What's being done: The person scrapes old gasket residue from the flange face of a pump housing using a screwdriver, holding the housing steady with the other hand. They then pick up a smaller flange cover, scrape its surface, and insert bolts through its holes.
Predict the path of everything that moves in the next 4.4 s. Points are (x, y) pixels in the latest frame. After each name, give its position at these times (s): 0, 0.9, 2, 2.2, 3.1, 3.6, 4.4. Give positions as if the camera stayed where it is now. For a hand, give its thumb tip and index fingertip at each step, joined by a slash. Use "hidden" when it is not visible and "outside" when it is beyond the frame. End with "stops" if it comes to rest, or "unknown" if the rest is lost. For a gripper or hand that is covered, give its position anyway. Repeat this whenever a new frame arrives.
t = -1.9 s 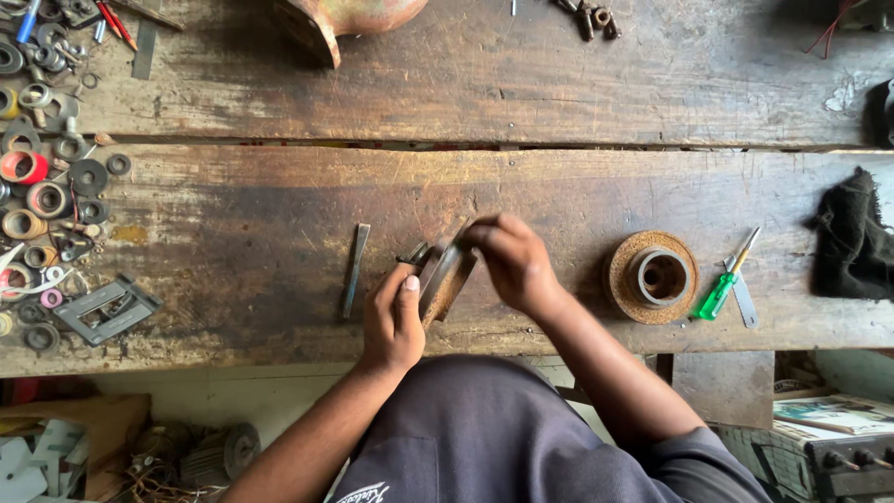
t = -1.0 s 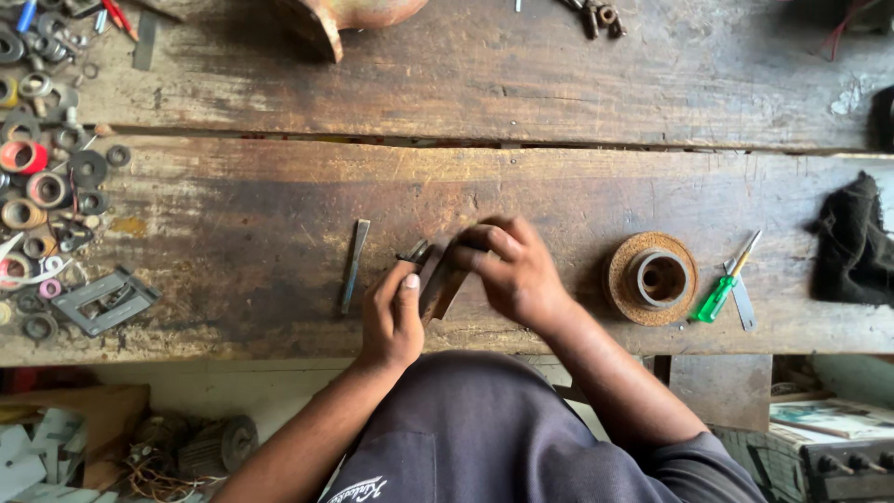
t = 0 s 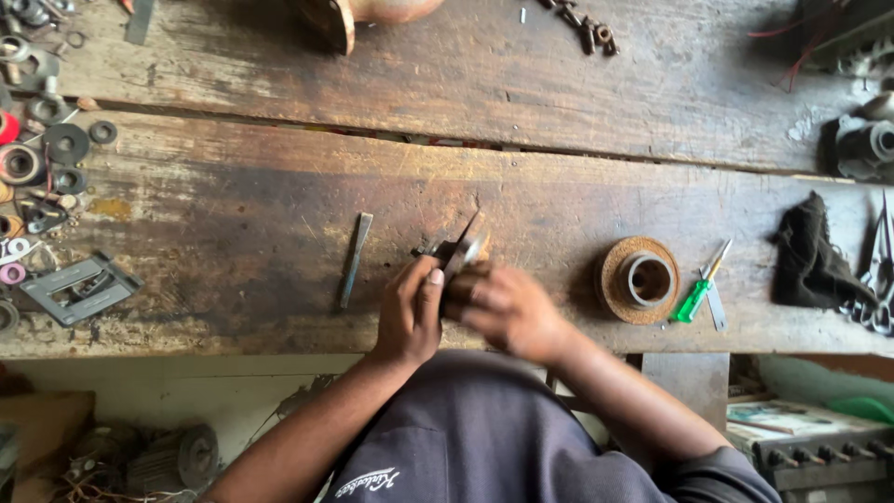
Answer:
rusty round pump flange cover with bolts: (457, 260) (448, 267) (438, 259) (457, 271) (453, 323) (440, 313) (456, 281)
small piece of sandpaper: hidden hidden hidden (532, 258) (478, 323) (515, 296) (460, 295)
left hand: (435, 274)/(443, 276) (432, 280)/(438, 276) (412, 262)/(421, 281) (430, 284)/(432, 285) (453, 379)/(438, 322) (423, 315)/(415, 320) (437, 280)/(437, 285)
right hand: (473, 314)/(455, 307) (469, 291)/(447, 296) (480, 245)/(471, 243) (534, 272)/(532, 255) (496, 333)/(484, 322) (521, 304)/(516, 295) (469, 314)/(459, 299)

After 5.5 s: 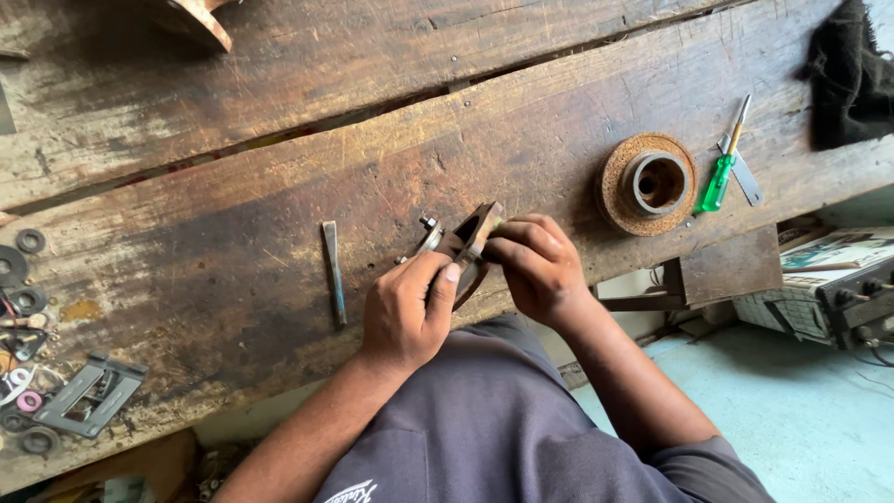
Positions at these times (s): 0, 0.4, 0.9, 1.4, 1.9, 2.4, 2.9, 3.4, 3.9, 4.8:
small piece of sandpaper: (489, 245) (473, 254) hidden hidden hidden hidden (473, 245) (481, 227) (474, 235) (466, 235)
left hand: (451, 265)/(448, 270) (448, 264)/(448, 268) (445, 260)/(446, 262) (437, 257)/(441, 256) (436, 256)/(439, 256) (433, 253)/(436, 256) (436, 254)/(437, 256) (433, 247)/(439, 252) (433, 245)/(434, 255) (429, 251)/(431, 255)
right hand: (497, 262)/(482, 246) (485, 278)/(473, 267) (500, 263)/(480, 267) (499, 270)/(478, 262) (493, 270)/(470, 261) (483, 260)/(466, 252) (494, 249)/(490, 242) (496, 231)/(489, 230) (489, 238)/(477, 231) (493, 240)/(474, 234)

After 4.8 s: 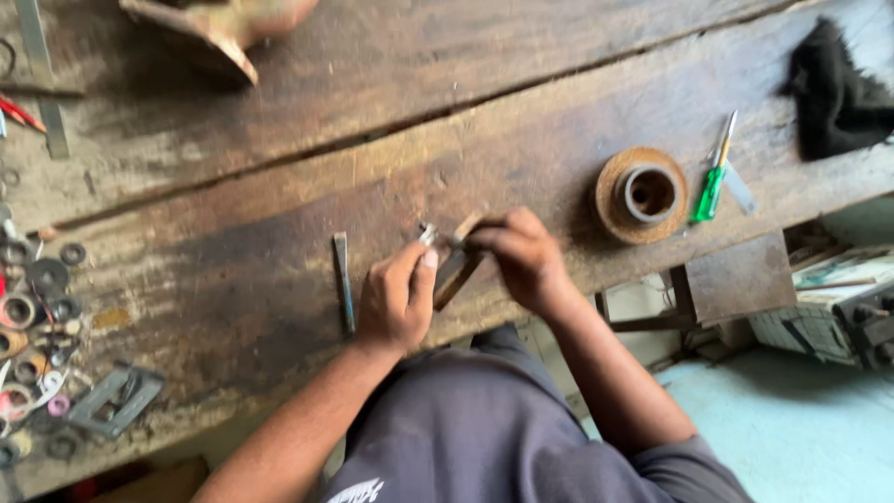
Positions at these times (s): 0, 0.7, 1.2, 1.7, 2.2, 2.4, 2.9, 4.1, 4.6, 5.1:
rusty round pump flange cover with bolts: (457, 261) (466, 260) (466, 259) (459, 259) (456, 257) (457, 259) (461, 242) (469, 266) (467, 265) (466, 255)
small piece of sandpaper: (467, 243) (490, 235) (480, 243) (490, 227) (461, 255) hidden hidden (485, 244) (478, 251) (471, 259)
left hand: (431, 257)/(434, 262) (437, 261)/(439, 265) (437, 261)/(439, 265) (431, 254)/(435, 259) (432, 256)/(435, 262) (431, 253)/(433, 257) (424, 251)/(430, 254) (456, 271)/(445, 268) (439, 260)/(439, 271) (453, 256)/(440, 252)
right hand: (493, 249)/(474, 241) (515, 242)/(501, 229) (496, 250)/(479, 241) (509, 232)/(491, 224) (492, 258)/(474, 254) (489, 251)/(473, 255) (461, 308)/(447, 288) (495, 249)/(483, 241) (505, 255)/(482, 253) (498, 263)/(480, 260)

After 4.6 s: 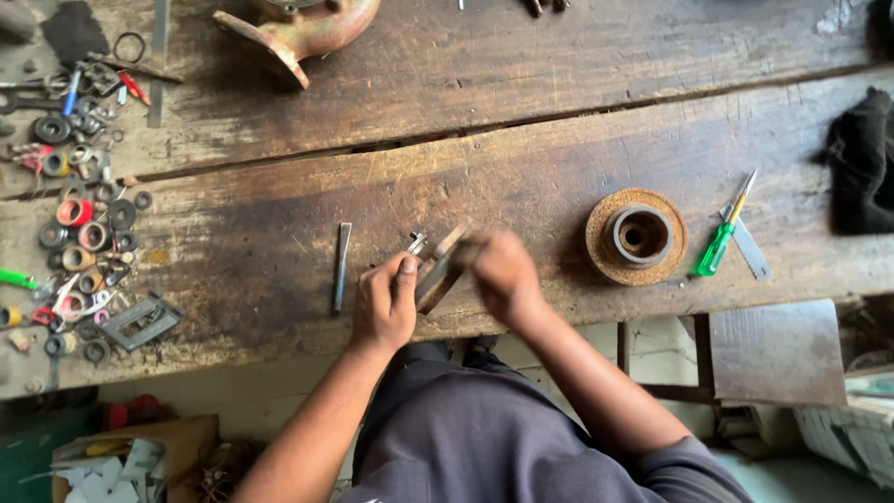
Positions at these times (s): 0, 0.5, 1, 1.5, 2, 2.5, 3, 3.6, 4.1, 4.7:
rusty round pump flange cover with bolts: (440, 270) (437, 259) (432, 257) (429, 252) (419, 247) (427, 252) (407, 254) (409, 250) (405, 252) (427, 258)
small piece of sandpaper: (450, 257) (437, 261) (442, 236) (439, 234) (454, 232) (468, 231) (483, 230) (463, 261) (395, 244) (435, 251)
left hand: (411, 258)/(416, 271) (422, 255)/(416, 252) (413, 233)/(410, 225) (407, 225)/(408, 222) (406, 224)/(409, 221) (407, 227)/(409, 223) (420, 194)/(404, 221) (389, 234)/(396, 241) (392, 232)/(410, 240) (405, 252)/(419, 250)
right hand: (477, 267)/(451, 259) (465, 271)/(443, 263) (458, 242)/(440, 226) (455, 241)/(432, 226) (452, 257)/(422, 242) (452, 242)/(426, 226) (476, 218)/(469, 209) (478, 269)/(463, 260) (411, 270)/(383, 261) (451, 264)/(428, 247)

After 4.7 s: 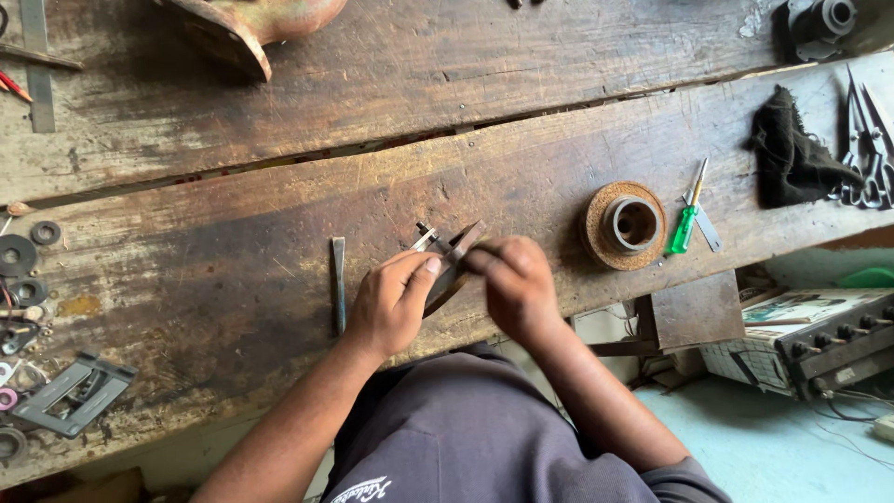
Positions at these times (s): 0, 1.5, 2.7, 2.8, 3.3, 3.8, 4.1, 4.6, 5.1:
left hand: (432, 265)/(436, 259) (438, 272)/(444, 265) (432, 268)/(435, 261) (432, 267)/(437, 260) (427, 260)/(432, 254) (424, 258)/(430, 251) (422, 260)/(429, 253) (420, 257)/(428, 252) (416, 256)/(421, 250)
right hand: (483, 272)/(464, 259) (485, 278)/(463, 274) (479, 280)/(455, 272) (489, 266)/(470, 252) (477, 277)/(457, 264) (466, 275)/(448, 263) stops

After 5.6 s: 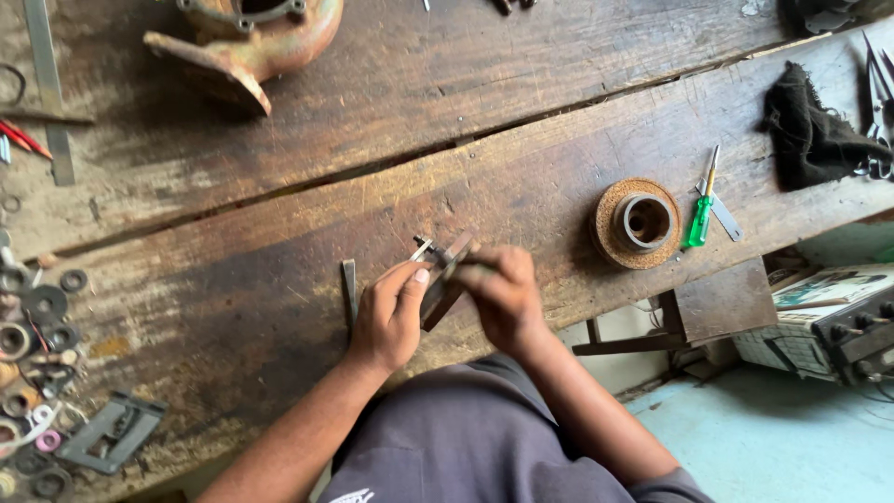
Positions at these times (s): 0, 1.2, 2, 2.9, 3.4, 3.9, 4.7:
rusty round pump flange cover with bolts: (443, 281) (440, 283) (439, 281) (438, 274) (432, 273) (445, 271) (476, 280)
small piece of sandpaper: hidden (458, 257) hidden hidden hidden (504, 232) (508, 271)
left hand: (419, 271)/(426, 266) (414, 270)/(421, 266) (413, 268)/(418, 263) (407, 264)/(413, 259) (405, 260)/(407, 257) (426, 268)/(427, 271) (457, 294)/(457, 297)
right hand: (460, 292)/(451, 276) (468, 270)/(456, 258) (466, 285)/(456, 272) (454, 264)/(446, 255) (463, 274)/(442, 265) (506, 225)/(494, 217) (528, 280)/(515, 274)

